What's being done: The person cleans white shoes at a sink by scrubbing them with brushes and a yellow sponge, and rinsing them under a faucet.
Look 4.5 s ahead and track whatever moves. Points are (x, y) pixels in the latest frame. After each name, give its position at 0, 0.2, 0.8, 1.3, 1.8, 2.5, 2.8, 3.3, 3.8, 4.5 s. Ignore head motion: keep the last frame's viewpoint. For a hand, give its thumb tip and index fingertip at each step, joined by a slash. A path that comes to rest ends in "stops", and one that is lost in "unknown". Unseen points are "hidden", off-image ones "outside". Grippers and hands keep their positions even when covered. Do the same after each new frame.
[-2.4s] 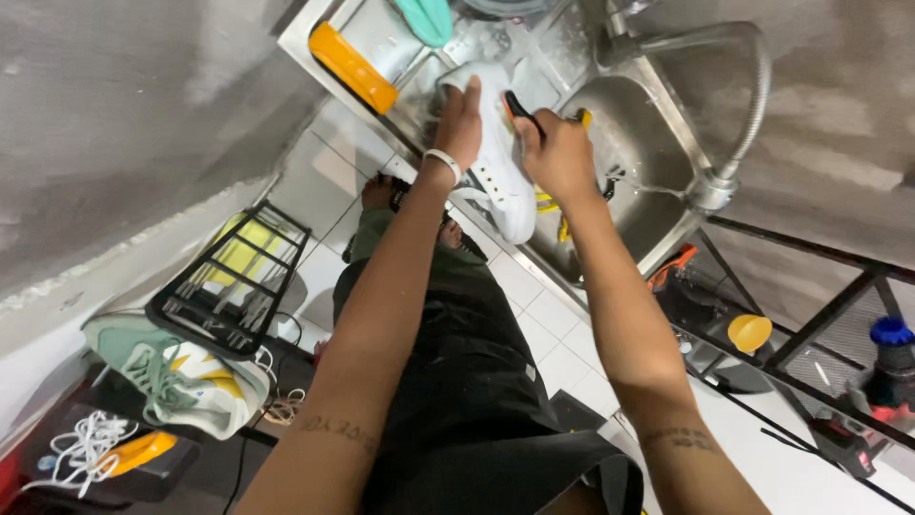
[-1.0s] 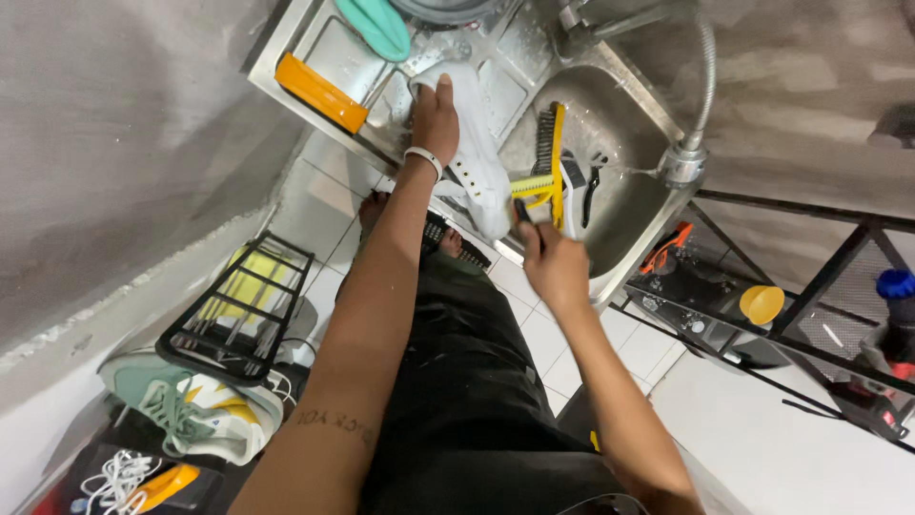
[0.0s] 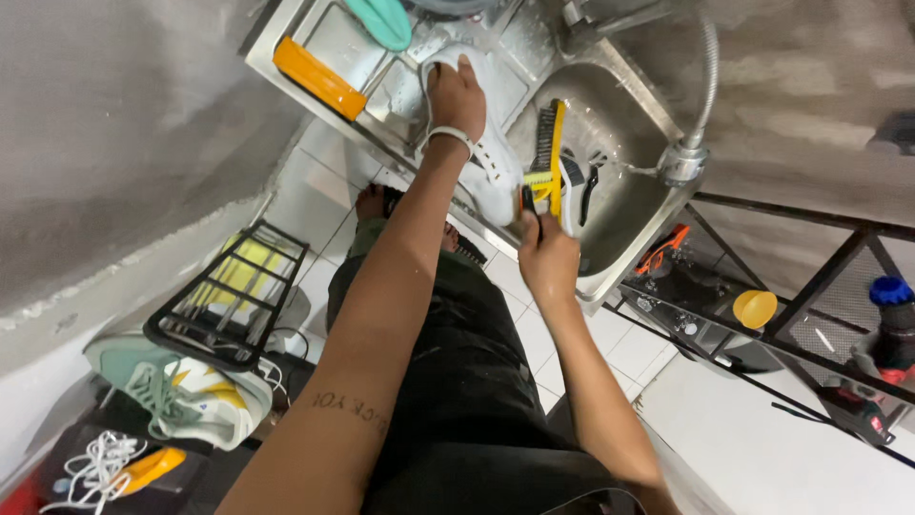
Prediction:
white sneaker: (486, 143) (488, 141) (489, 141) (484, 134) (485, 140) (462, 125) (474, 113) (469, 113) (433, 181) (498, 219)
small black and orange scrub brush: (528, 202) (529, 190) (525, 160) (528, 190) (516, 135) (546, 179) (580, 108) outside (574, 184) (604, 229)
left hand: (462, 55)/(459, 71) (463, 51)/(462, 68) (465, 54)/(462, 71) (460, 55)/(458, 73) (462, 58)/(461, 87) (497, 174)/(492, 159) (485, 141)/(469, 153) (466, 138)/(493, 105) (513, 218)/(526, 160) (550, 262)/(555, 230)
right hand: (529, 217)/(532, 226) (530, 204)/(535, 215) (528, 175)/(536, 190) (532, 203)/(539, 211) (521, 146)/(533, 171) (500, 193)/(536, 188) (598, 106)/(557, 135) outside (594, 188)/(578, 218) (627, 229)/(607, 250)

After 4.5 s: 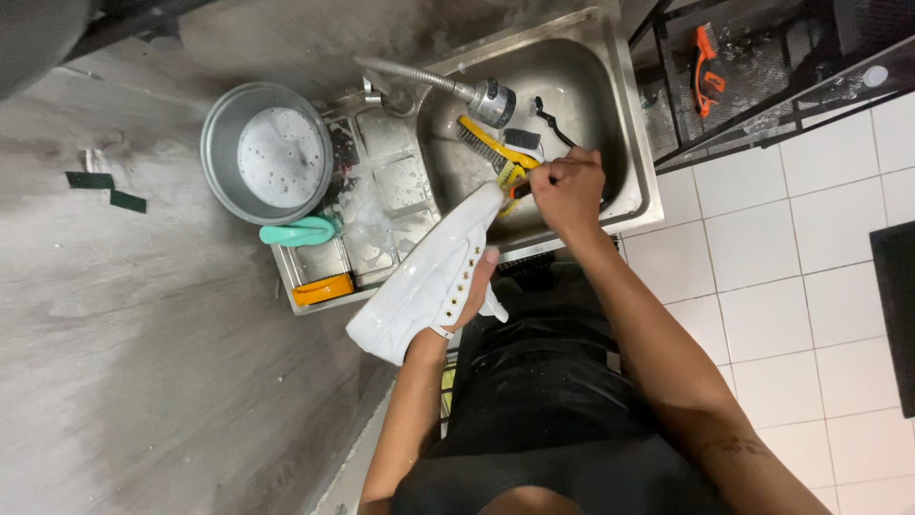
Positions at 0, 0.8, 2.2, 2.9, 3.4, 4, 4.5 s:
white sneaker: (426, 279) (426, 275) (426, 261) (412, 264) (416, 263) (417, 265) (395, 239)
small black and orange scrub brush: (525, 187) (499, 207) (503, 177) (477, 203) (497, 181) (487, 179) (516, 152)
left hand: (494, 262)/(482, 234) (523, 253)/(500, 208) (514, 241)/(489, 190) (490, 232)/(485, 217) (491, 241)/(483, 226) (505, 241)/(480, 198) (422, 243)/(421, 208)
right hand: (541, 167)/(547, 195) (516, 176)/(532, 201) (519, 155)/(531, 168) (494, 178)/(502, 192) (513, 158)/(526, 171) (514, 156)/(522, 175) (532, 139)/(530, 167)

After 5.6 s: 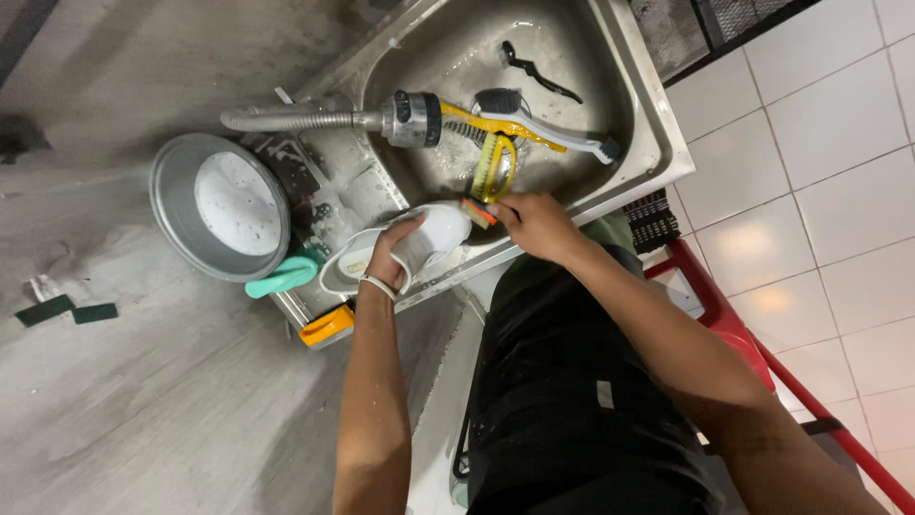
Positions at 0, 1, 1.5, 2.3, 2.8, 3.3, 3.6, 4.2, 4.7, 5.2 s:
small black and orange scrub brush: (482, 213) (433, 185) (462, 206) (479, 221) (448, 179) (442, 186) (437, 184) (451, 199) (455, 195) (439, 169)
left hand: (425, 222)/(429, 220) (423, 213)/(429, 210) (421, 210)/(429, 207) (412, 210)/(422, 208) (411, 201)/(423, 199) (402, 201)/(420, 195) (402, 201)/(420, 194) (399, 202)/(416, 193) (394, 203)/(410, 194) (392, 207)/(411, 199)
right hand: (492, 206)/(499, 220) (443, 184)/(458, 193) (473, 210)/(487, 219) (491, 218)/(494, 234) (458, 180)/(467, 190) (452, 192)/(468, 203) (444, 195)/(461, 206) (458, 211)/(477, 220) (463, 199)/(474, 213) (451, 172)/(451, 185)

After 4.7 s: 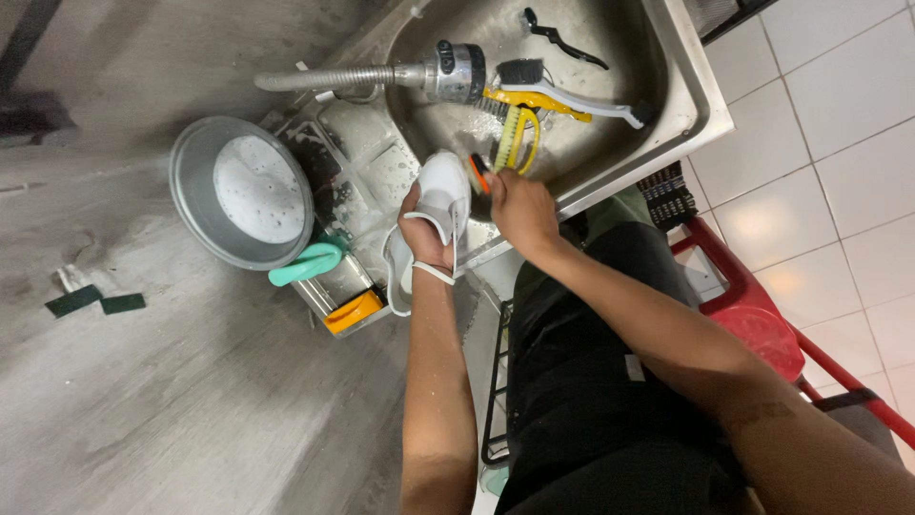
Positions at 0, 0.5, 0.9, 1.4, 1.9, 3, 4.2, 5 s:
white sneaker: (430, 223) (431, 227) (429, 226) (428, 225) (429, 222) (426, 217) (428, 219) (414, 233)
small black and orange scrub brush: (480, 173) (462, 148) (471, 161) (456, 168) (467, 191) (459, 178) (454, 158) (434, 186)
left hand: (418, 184)/(432, 176) (415, 190)/(433, 181) (412, 188)/(431, 179) (408, 185)/(425, 175) (409, 181)/(424, 174) (408, 174)/(424, 167) (405, 188)/(419, 179) (382, 191)/(403, 181)
right hand: (489, 176)/(500, 191) (474, 150)/(474, 164) (481, 164)/(487, 178) (467, 170)/(473, 186) (472, 196)/(486, 211) (465, 188)/(480, 205) (463, 160)/(471, 177) (438, 199)/(454, 207)

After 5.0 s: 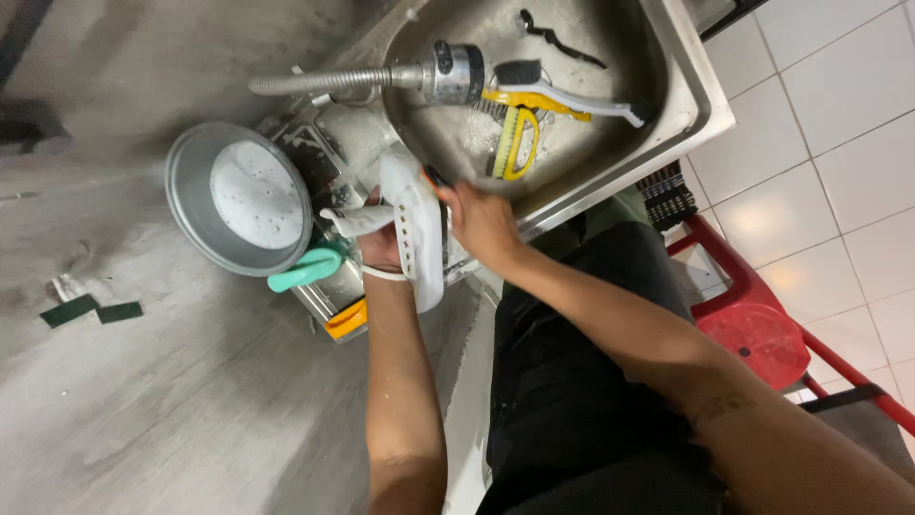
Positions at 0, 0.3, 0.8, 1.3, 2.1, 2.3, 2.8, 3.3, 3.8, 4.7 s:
white sneaker: (415, 229) (414, 226) (409, 219) (409, 220) (411, 216) (412, 216) (409, 212) (416, 212) (414, 197) (405, 200)
small black and orange scrub brush: (436, 180) (439, 187) (435, 189) (405, 142) (404, 162) (413, 174) (432, 182) (414, 162) (439, 185) (433, 215)
left hand: (382, 186)/(404, 176) (381, 185)/(401, 177) (378, 174)/(399, 166) (380, 178)/(395, 170) (370, 192)/(387, 185) (372, 179)/(389, 175) (370, 176)/(392, 170) (376, 175)/(392, 164) (386, 173)/(405, 163) (368, 177)/(391, 178)
right hand: (440, 194)/(456, 202) (444, 200)/(461, 209) (437, 202)/(451, 220) (413, 140)/(430, 157) (409, 176)/(430, 186) (415, 188)/(440, 195) (430, 197)/(450, 209) (419, 173)/(443, 184) (443, 198)/(464, 209) (437, 219)/(460, 236)

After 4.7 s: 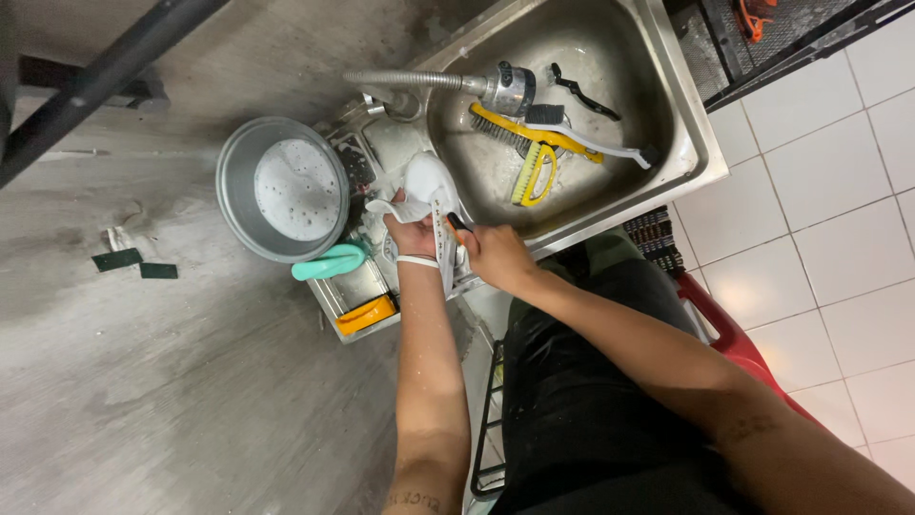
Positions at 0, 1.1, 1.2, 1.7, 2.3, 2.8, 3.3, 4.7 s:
white sneaker: (432, 212) (479, 197) (489, 186) (460, 188) (491, 136) (526, 123) (562, 128) (413, 267)
small black and orange scrub brush: (457, 226) hidden hidden hidden hidden hidden hidden (498, 147)
left hand: (401, 187)/(421, 191) (472, 157)/(488, 150) (481, 140)/(494, 135) (524, 131)/(505, 152) (531, 140)/(504, 131) (455, 114)/(465, 90) (491, 117)/(529, 98) (375, 272)/(378, 273)
right hand: (462, 229)/(479, 248) (517, 113)/(504, 123) (527, 117)/(515, 124) (523, 102)/(510, 103) (549, 117)/(550, 106) (590, 115)/(579, 97) (590, 94)/(584, 116) (520, 144)/(517, 139)

